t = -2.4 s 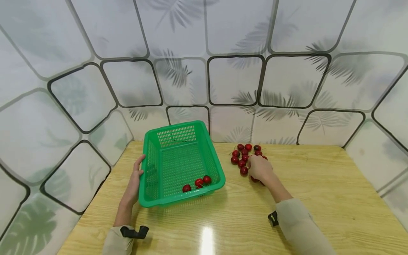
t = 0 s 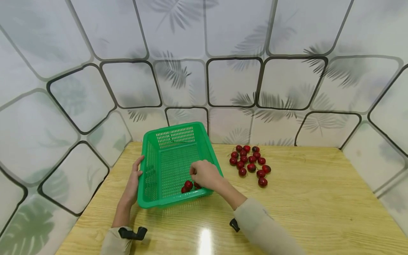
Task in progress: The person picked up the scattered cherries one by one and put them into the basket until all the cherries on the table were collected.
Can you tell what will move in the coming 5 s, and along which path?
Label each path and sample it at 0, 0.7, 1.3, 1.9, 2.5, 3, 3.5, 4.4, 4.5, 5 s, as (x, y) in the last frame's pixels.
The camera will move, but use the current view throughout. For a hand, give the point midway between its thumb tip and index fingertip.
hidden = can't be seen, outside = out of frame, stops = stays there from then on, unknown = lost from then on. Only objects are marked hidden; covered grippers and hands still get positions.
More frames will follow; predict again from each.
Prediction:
right hand: (191, 176) (196, 183) (196, 183) (196, 185) (194, 181) (198, 159) (244, 148) (268, 152) (267, 153) (265, 156)

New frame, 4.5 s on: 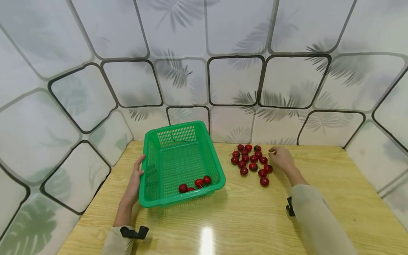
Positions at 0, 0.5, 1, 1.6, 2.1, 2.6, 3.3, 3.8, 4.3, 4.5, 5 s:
red cherry: (263, 160) (263, 160) (263, 159) (257, 151) (227, 151) (200, 163) (199, 171) (199, 172) (200, 173) stops
right hand: (269, 152) (267, 156) (268, 154) (258, 144) (226, 142) (198, 157) (200, 169) (200, 170) (198, 167) (196, 165) (206, 147)

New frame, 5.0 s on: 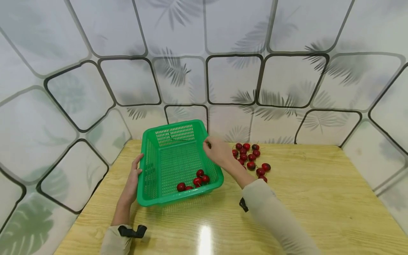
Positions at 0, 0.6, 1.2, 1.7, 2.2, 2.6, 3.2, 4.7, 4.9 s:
red cherry: (256, 153) (256, 153) (256, 153) (256, 153) (256, 153) (258, 154) (256, 147) (188, 166) (190, 171)
right hand: (205, 146) (262, 149) (265, 146) (264, 147) (263, 150) (268, 150) (264, 140) (194, 157) (194, 162)

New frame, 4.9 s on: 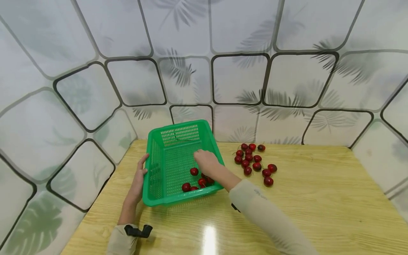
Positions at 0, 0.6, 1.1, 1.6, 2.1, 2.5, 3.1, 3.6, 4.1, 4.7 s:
right hand: (199, 162) (201, 168) (200, 165) (202, 145) (252, 144) (266, 152) (256, 167) (253, 168) (255, 167) (254, 161)

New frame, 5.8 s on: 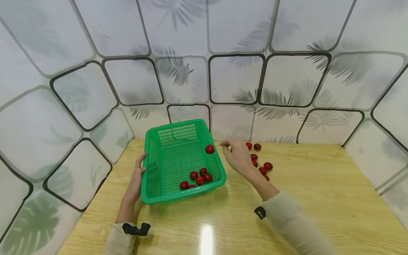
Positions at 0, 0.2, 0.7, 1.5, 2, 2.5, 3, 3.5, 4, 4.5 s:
red cherry: (210, 149) (197, 158) (186, 179) (184, 183) (185, 183) (184, 176) stops
right hand: (222, 146) (208, 154) (194, 171) (193, 176) (193, 175) (193, 174) (191, 170) (195, 159) (225, 145) (249, 158)

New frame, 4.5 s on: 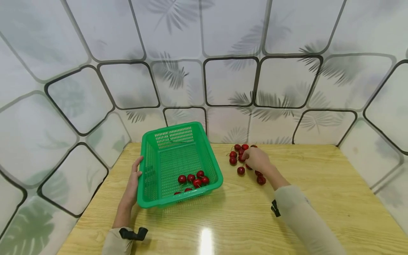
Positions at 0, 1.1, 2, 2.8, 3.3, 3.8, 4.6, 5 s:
red cherry: (241, 171) (236, 168) (233, 157) (205, 147) (177, 172) (177, 183) (179, 186) (179, 187)
right hand: (245, 160) (242, 166) (241, 157) (214, 152) (187, 171) (189, 179) (182, 173) (207, 150)

